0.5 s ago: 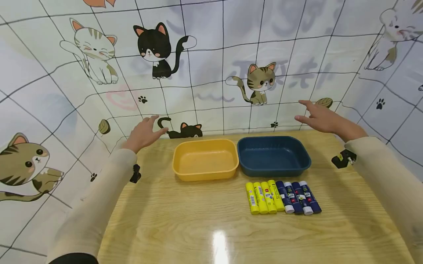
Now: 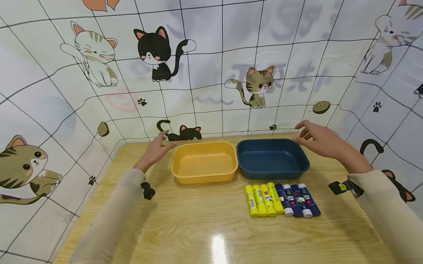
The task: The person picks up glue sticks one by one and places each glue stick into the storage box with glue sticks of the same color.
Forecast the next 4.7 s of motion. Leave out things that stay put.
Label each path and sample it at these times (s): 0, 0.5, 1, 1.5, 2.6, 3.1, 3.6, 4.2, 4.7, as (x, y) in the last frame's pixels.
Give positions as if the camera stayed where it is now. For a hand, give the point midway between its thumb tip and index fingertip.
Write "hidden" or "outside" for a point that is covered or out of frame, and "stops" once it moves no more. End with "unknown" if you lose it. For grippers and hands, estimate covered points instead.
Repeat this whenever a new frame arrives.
dark blue glue stick: (309, 199) (309, 199) (309, 199) (309, 199) (316, 196) (322, 185) (324, 177) (323, 166) (317, 159)
left hand: (175, 136) (184, 145) (187, 146) (188, 148) (185, 154) (183, 155) stops
right hand: (297, 134) (308, 164) (313, 180) (308, 188) (314, 192) (319, 180) (322, 172) (321, 159) (316, 152)

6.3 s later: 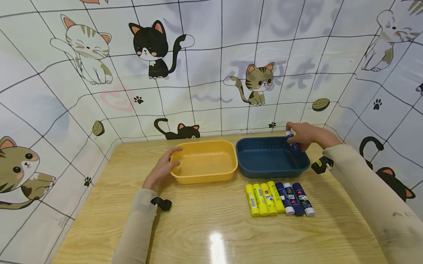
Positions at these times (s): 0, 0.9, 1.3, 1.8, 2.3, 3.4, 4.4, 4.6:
dark blue glue stick: (293, 143) (290, 150) (290, 153) (290, 156) stops
right hand: (290, 138) (287, 144) (287, 147) (288, 152) (288, 154) (286, 146) (290, 173) (292, 181)

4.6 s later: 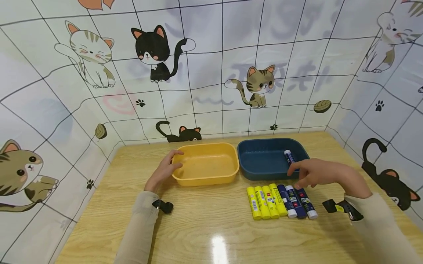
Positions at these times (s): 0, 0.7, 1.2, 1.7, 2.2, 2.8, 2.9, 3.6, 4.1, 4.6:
dark blue glue stick: (306, 202) (306, 202) (306, 202) (306, 203) (309, 203) (311, 200) (311, 200) (308, 193) (308, 182) (305, 172)
right hand: (293, 183) (298, 189) (299, 193) (300, 194) (302, 197) (303, 195) (303, 195) (298, 190) (296, 180) (293, 168)

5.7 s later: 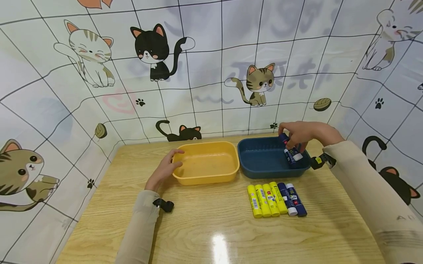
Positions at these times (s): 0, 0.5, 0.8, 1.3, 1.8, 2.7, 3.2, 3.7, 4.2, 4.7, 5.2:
dark blue glue stick: (291, 147) (288, 148) (286, 151) (284, 156) (286, 158) stops
right hand: (284, 142) (282, 142) (281, 144) (280, 148) (281, 149) (282, 151) (284, 151) (285, 149) (288, 147) (288, 163) (289, 176)

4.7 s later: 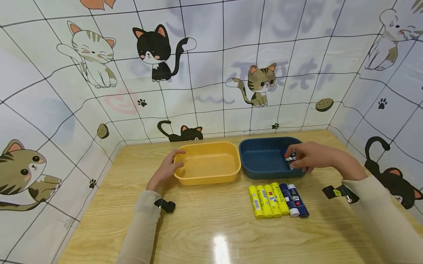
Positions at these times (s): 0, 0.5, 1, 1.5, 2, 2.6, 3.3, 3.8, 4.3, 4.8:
dark blue glue stick: (298, 200) (298, 200) (298, 200) (298, 200) (300, 201) (301, 201) (304, 199) (305, 199) (303, 193) (301, 183)
right hand: (290, 163) (291, 177) (294, 186) (294, 189) (296, 190) (296, 194) (298, 195) (298, 194) (297, 190) (293, 181)

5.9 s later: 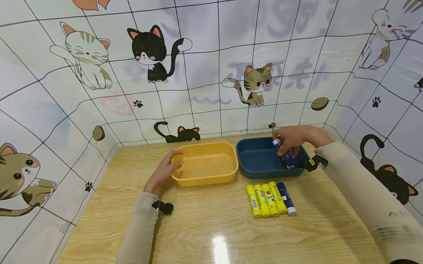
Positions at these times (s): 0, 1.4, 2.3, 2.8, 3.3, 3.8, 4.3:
dark blue glue stick: (284, 153) (279, 155) (279, 158) stops
right hand: (277, 148) (277, 150) (277, 154) (277, 153) (279, 149) (282, 158) (283, 172)

